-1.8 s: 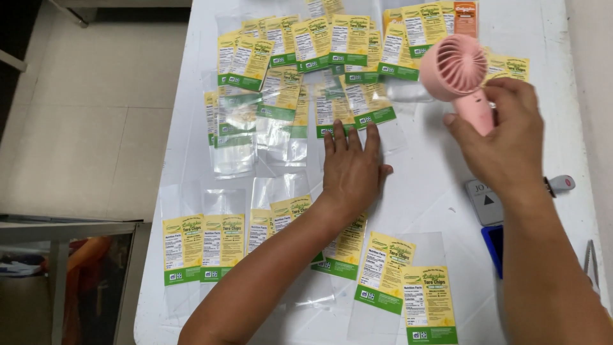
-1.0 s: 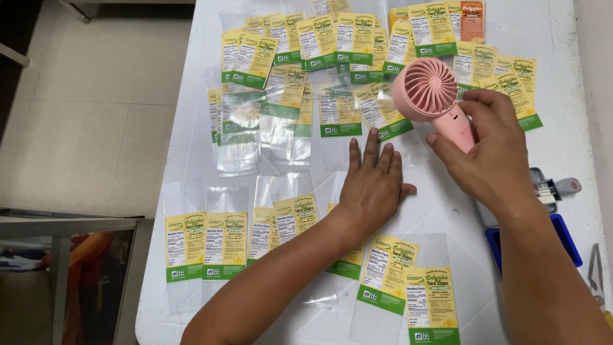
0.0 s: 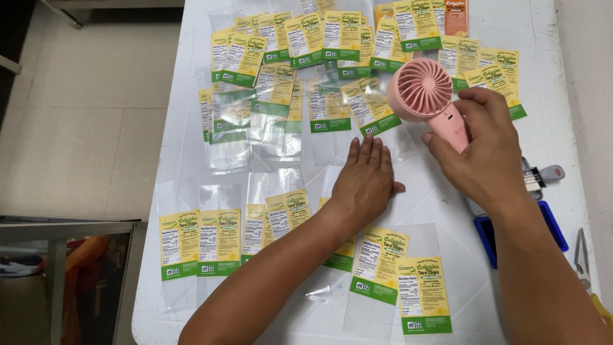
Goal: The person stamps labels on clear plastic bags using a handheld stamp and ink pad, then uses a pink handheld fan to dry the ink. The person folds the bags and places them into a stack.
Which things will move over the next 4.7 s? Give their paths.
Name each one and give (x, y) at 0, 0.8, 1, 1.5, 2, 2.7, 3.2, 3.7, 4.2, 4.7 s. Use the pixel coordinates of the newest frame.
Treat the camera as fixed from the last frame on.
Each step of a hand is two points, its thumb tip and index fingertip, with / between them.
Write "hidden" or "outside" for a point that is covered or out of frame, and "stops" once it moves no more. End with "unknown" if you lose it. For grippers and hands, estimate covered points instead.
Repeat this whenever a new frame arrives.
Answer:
pink handheld fan: (428, 101) (552, 68) (538, 60) (505, 13) (371, 16) (283, 25) (227, 39) (214, 52) (227, 147) (172, 251)
left hand: (405, 184)/(386, 147) (401, 183)/(384, 148) (400, 183)/(384, 147) (401, 184)/(384, 148) (403, 185)/(386, 148) (326, 267)/(321, 231) (207, 312)/(199, 297) (216, 327)/(207, 317) (215, 330)/(211, 324) (198, 319)/(191, 309)
right hand: (429, 138)/(448, 110) (534, 110)/(563, 92) (523, 100)/(556, 81) (488, 51)/(519, 39) (372, 51)/(393, 34) (289, 58)/(307, 42) (242, 69)/(255, 56) (228, 82)/(245, 65) (236, 179)/(249, 145) (196, 273)/(197, 239)

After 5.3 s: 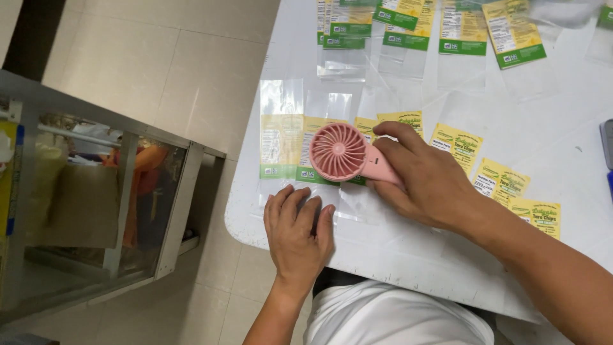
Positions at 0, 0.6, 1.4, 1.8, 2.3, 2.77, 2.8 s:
pink handheld fan: (352, 156) (420, 166) (481, 184) (526, 200) (562, 227) (581, 265) (581, 268)
right hand: (375, 183)/(372, 149) (435, 199)/(441, 160) (488, 219)/(501, 178) (528, 237)/(548, 198) (560, 264)/(590, 228) (576, 302)/(607, 266) (578, 304)/(609, 268)

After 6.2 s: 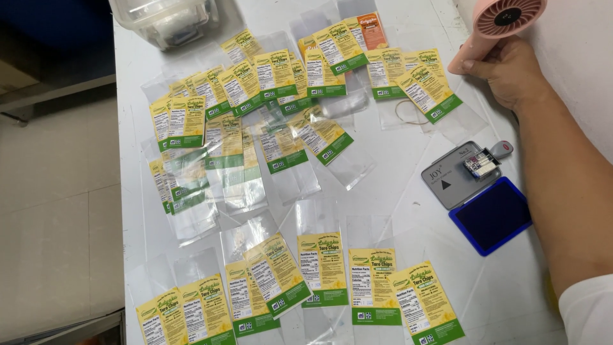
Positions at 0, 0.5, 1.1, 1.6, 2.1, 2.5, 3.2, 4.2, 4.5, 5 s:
pink handheld fan: (494, 27) (473, 47) hidden hidden hidden hidden hidden hidden hidden hidden
clear bag with yellow-green label: (163, 324) (163, 324) (163, 324) (163, 324) (173, 308) (167, 320) outside outside outside outside
clear bag with yellow-green label: (206, 311) (206, 311) (206, 311) (206, 311) (206, 311) (203, 309) outside outside hidden hidden
right hand: (461, 66)/(467, 47) (472, 80)/(488, 55) (371, 258)/(364, 218) (337, 341)/(325, 314) (302, 330)/(291, 306) (205, 287)/(192, 247) outside/(170, 315) outside (159, 282)/(157, 264) (252, 281)/(232, 219)

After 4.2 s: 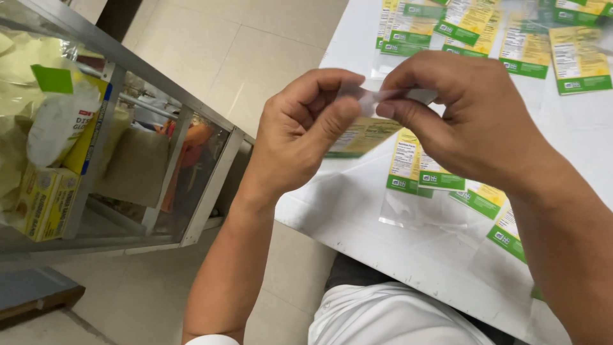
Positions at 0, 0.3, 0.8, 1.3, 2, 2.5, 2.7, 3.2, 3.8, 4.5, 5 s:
clear bag with yellow-green label: (352, 136) (358, 135) (345, 134) (355, 126) (387, 113) (396, 115) (392, 113) (394, 121) (390, 115) (390, 121) (383, 122)
clear bag with yellow-green label: (441, 171) (441, 171) (436, 163) (440, 172) (411, 98) hidden hidden hidden hidden hidden hidden
clear bag with yellow-green label: (510, 228) (510, 228) (510, 228) (510, 228) (510, 228) (510, 228) (510, 228) (510, 228) (510, 228) (510, 228) (530, 216)
left hand: (353, 106)/(362, 84) (343, 103)/(348, 104) (325, 111)/(334, 108) (336, 108)/(343, 102) (379, 123)/(367, 98) (394, 121)/(391, 100) (387, 123)/(374, 101) (385, 128)/(380, 106) (382, 121)/(381, 106) (401, 126)/(378, 110) (399, 130)/(377, 107)
right hand: (384, 102)/(385, 101) (442, 68)/(450, 52) (425, 148)/(439, 88) (453, 138)/(464, 137) (413, 94)/(435, 69) (409, 120)/(431, 64) (408, 121)/(433, 63) (523, 113)/(535, 86) (505, 155)/(516, 140) (560, 186)/(581, 144) (556, 218)/(573, 164)

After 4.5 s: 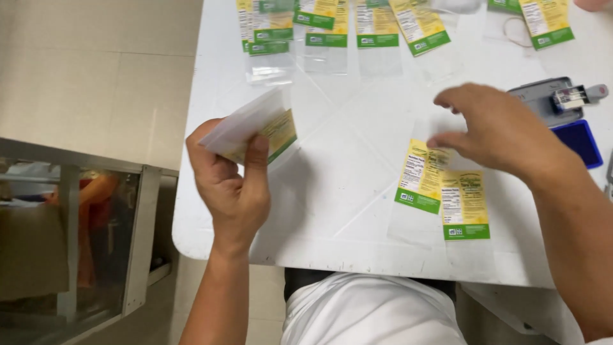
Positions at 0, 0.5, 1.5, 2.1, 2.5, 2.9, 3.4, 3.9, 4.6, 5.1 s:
clear bag with yellow-green label: (259, 132) (259, 133) (248, 128) (253, 147) (263, 129) (265, 125) (283, 96) (297, 90) (296, 100) (295, 66)
clear bag with yellow-green label: (421, 176) (429, 171) (231, 150) hidden hidden hidden hidden hidden hidden hidden
clear bag with yellow-green label: (465, 204) (469, 189) hidden hidden hidden hidden hidden hidden hidden hidden
clear bag with yellow-green label: hidden hidden hidden hidden hidden hidden outside outside outside (392, 18)
left hand: (258, 140)/(232, 129) (263, 141)/(233, 125) (226, 150)/(227, 117) (227, 141)/(237, 133) (250, 136)/(243, 125) (257, 138)/(246, 126) (261, 103)/(262, 96) (290, 95)/(286, 79) (282, 114)/(276, 89) (275, 79)/(272, 65)
right hand: (432, 144)/(438, 101) (442, 171)/(442, 118) (298, 82)/(305, 77) (226, 98)/(229, 110) (307, 133)/(301, 90) (297, 138)/(286, 95) (445, 32)/(448, 3) outside outside unknown

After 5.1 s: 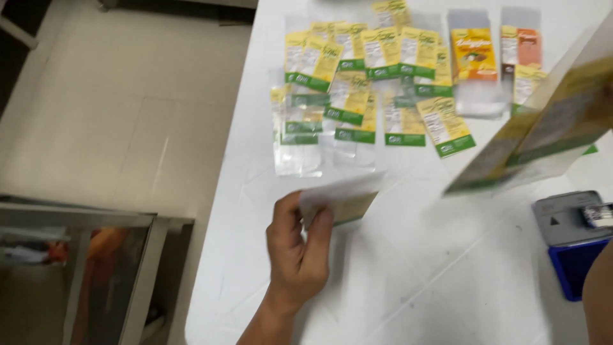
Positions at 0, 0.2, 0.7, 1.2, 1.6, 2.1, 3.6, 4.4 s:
clear bag with yellow-green label: (342, 202) (349, 211) (355, 215) (357, 214) (355, 209) (355, 218) (344, 220) (341, 218)
clear bag with yellow-green label: (488, 113) (478, 168) (376, 225) (379, 226) (405, 222) (466, 193) hidden hidden
clear bag with yellow-green label: (433, 148) (409, 199) hidden hidden hidden (425, 195) hidden hidden
left hand: (321, 214)/(317, 198) (323, 225)/(321, 206) (339, 225)/(332, 210) (343, 223)/(334, 212) (342, 227)/(333, 216) (338, 229)/(331, 210) (339, 236)/(330, 212) (337, 231)/(329, 211)

